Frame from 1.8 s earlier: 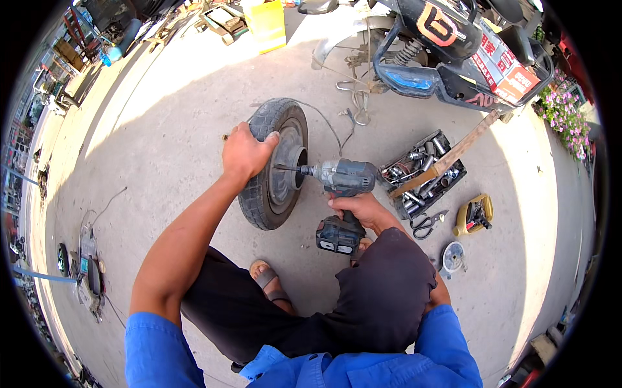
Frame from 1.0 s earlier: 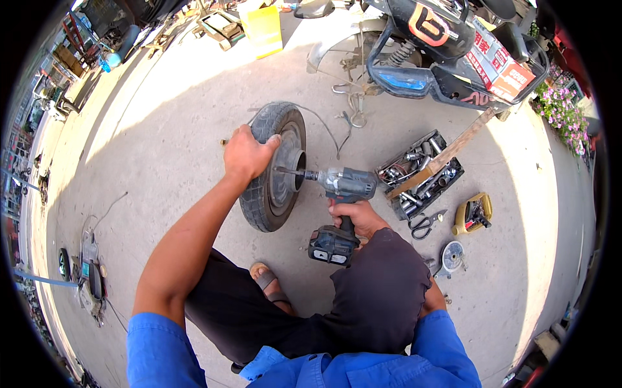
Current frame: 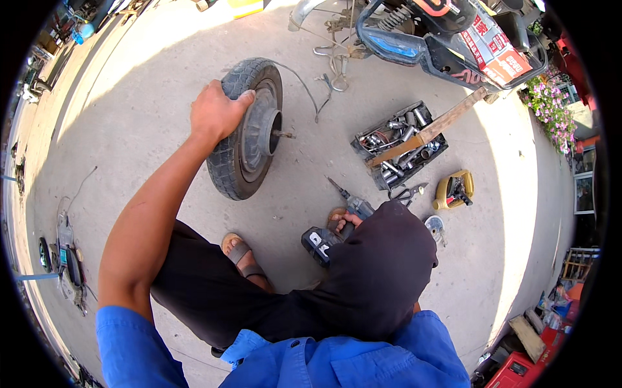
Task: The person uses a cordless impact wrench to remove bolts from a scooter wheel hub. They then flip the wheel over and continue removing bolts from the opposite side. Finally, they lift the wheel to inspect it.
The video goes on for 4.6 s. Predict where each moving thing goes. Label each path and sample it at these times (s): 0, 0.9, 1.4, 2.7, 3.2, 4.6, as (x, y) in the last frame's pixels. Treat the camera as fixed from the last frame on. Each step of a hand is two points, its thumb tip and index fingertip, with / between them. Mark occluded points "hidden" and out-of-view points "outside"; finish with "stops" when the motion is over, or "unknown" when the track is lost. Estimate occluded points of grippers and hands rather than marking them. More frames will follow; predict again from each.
long driver bit with black socket adapter: (338, 187) (343, 179) (332, 169) (348, 166) (355, 180) (343, 175)
right hand: (351, 220)/(341, 221) (342, 187)/(348, 185) (330, 172)/(332, 173) (347, 168)/(344, 165) (350, 185)/(351, 187) (341, 184)/(347, 179)

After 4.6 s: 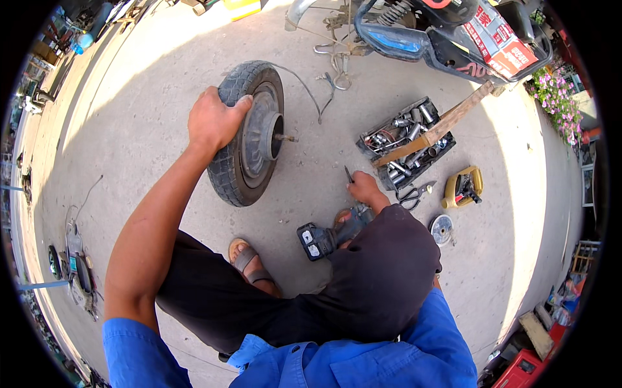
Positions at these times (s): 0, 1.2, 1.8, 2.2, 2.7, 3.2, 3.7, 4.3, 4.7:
cordless impact wrench: (340, 232) (340, 232) (340, 232) (340, 232) (340, 232) (340, 232) (330, 244) (336, 243) (336, 229)
long driver bit with black socket adapter: (349, 176) (278, 170) (266, 172) (266, 171) (274, 171) stops
right hand: (348, 184)/(353, 179) (279, 177)/(274, 172) (275, 175)/(273, 180) (272, 172)/(275, 182) (325, 195)/(324, 200) (354, 249)/(356, 247) (356, 249)/(358, 244) (350, 238)/(353, 230) (335, 218)/(335, 205)

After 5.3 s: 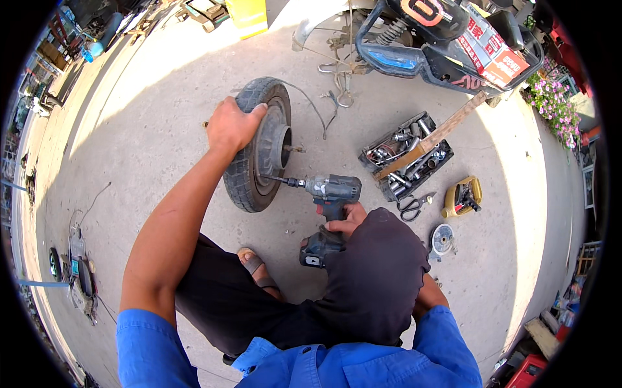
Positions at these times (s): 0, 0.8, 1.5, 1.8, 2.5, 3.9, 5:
cordless impact wrench: (332, 214) (328, 206) (333, 213) (343, 224) (347, 220) (340, 222) (340, 222)
long driver bit with black socket adapter: (286, 180) (286, 175) (294, 179) (315, 184) (349, 176) (339, 165) (291, 191)
right hand: (331, 226)/(329, 208) (321, 207)/(318, 200) (328, 213)/(323, 208) (342, 220)/(335, 215) (354, 207)/(350, 205) (339, 176)/(344, 177) (291, 198)/(290, 193)

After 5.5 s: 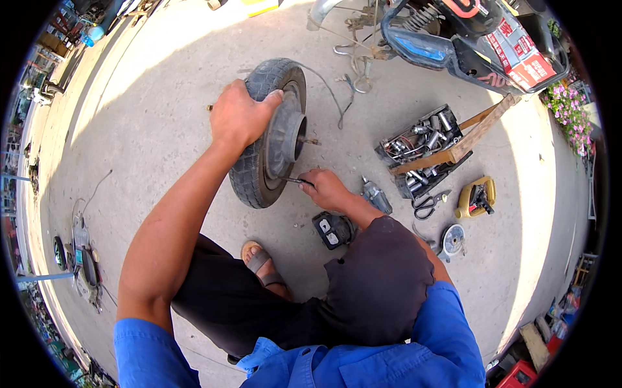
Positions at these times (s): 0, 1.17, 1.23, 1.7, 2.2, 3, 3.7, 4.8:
cordless impact wrench: (352, 219) (356, 218) (356, 218) (355, 218) (352, 212) (342, 217) (337, 214) (336, 216)
right hand: (300, 185)/(300, 180) (357, 222)/(354, 224) (356, 220)/(354, 222) (351, 213)/(346, 211) (345, 210)/(339, 205) (339, 224)/(334, 210) (333, 225)/(328, 206) (327, 213)/(326, 211)

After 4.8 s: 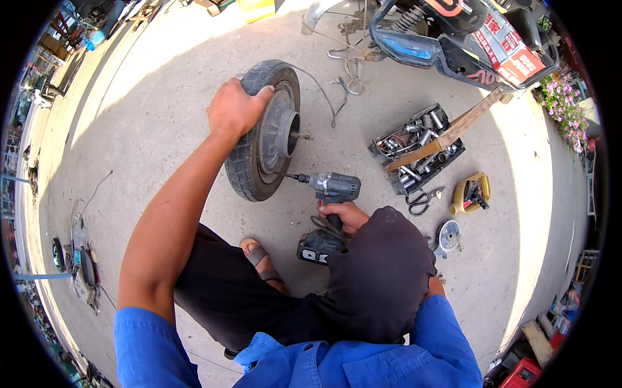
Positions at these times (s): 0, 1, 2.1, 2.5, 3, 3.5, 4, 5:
cordless impact wrench: (331, 211) (342, 223) (344, 219) (339, 216) (321, 231) stops
long driver bit with black socket adapter: (294, 177) (317, 181) (343, 174) (341, 174) (340, 169) (347, 160) (339, 150) (295, 125)
left hand: (270, 89)/(239, 96) (271, 89)/(240, 96) (267, 91)/(238, 97) (266, 91)/(236, 98) (262, 92)/(233, 98) (266, 90)/(235, 95) (259, 97)/(233, 102) (262, 120)/(234, 116)
right hand: (323, 209)/(322, 207) (342, 217)/(336, 213) (348, 212)/(343, 215) (347, 203)/(349, 204) (345, 180)/(348, 178) (344, 172)/(352, 172) (339, 158)/(339, 161) (302, 128)/(300, 133)

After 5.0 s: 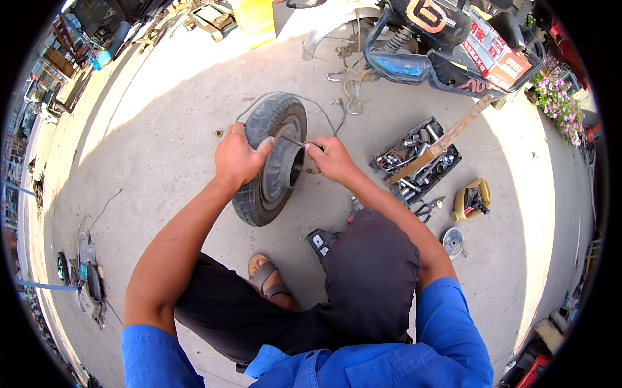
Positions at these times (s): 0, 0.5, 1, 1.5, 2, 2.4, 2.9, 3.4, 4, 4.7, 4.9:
cordless impact wrench: (326, 242) (326, 242) (326, 242) (326, 242) (342, 233) (345, 228) (350, 219) (346, 217) (355, 188) (356, 177) (354, 174)
right hand: (307, 147)/(305, 152) (311, 151)/(309, 152) (312, 152)/(311, 147) (344, 214)/(349, 214) (354, 243)/(363, 245) (345, 235)/(358, 234) (337, 227)/(353, 224) (341, 222)/(358, 218) (341, 194)/(354, 185) (342, 185)/(340, 172) (339, 180)/(336, 168)

